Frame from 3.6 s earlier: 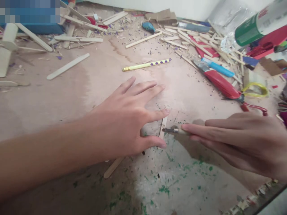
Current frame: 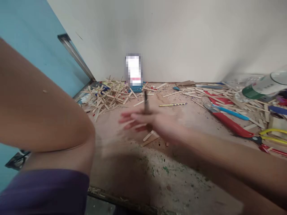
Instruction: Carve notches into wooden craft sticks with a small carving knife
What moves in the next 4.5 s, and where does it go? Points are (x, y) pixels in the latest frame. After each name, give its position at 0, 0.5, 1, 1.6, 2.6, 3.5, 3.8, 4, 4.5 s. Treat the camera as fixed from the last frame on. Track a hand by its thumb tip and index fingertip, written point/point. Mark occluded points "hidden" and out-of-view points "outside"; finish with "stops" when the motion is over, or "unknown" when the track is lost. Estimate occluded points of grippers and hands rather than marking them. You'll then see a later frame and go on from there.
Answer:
small carving knife with wooden handle: (146, 106) (180, 131) (185, 125) (187, 120) (178, 111) (163, 110) (161, 113) (160, 116) (184, 104)
notched wooden craft stick: hidden (174, 142) (173, 125) (172, 117) (167, 116) (155, 118) (154, 120) (157, 123) (168, 122)
right hand: (124, 119)/(120, 125) (175, 135)/(175, 138) (179, 129)/(180, 131) (178, 122)/(179, 124) (167, 117)/(170, 119) (154, 118)/(155, 117) (152, 122)/(154, 120) (155, 125)/(158, 123) (182, 110)/(178, 101)

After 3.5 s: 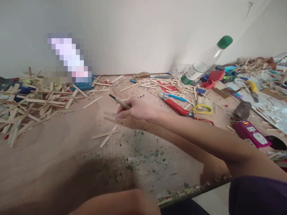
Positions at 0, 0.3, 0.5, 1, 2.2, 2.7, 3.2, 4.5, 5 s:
small carving knife with wooden handle: (122, 103) (121, 106) (120, 110) (141, 93) hidden (141, 114) (137, 116) (140, 119) (143, 120)
notched wooden craft stick: (112, 114) (112, 116) (116, 119) (126, 116) (126, 118) (127, 120) (126, 123) stops
right hand: (112, 114)/(116, 112) (111, 119)/(115, 115) (115, 121)/(119, 119) (140, 100)/(136, 91) unknown

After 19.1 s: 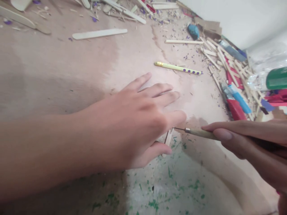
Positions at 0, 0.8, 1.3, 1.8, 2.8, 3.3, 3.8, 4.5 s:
small carving knife with wooden handle: (211, 135) (207, 138) (204, 140) (199, 143) (197, 143) (196, 144) (191, 143) (194, 144)
left hand: (170, 145)/(173, 123) (169, 143)/(172, 124) (168, 142)/(171, 121) (168, 142)/(170, 121) (166, 142)/(171, 121) (169, 140)/(171, 120) stops

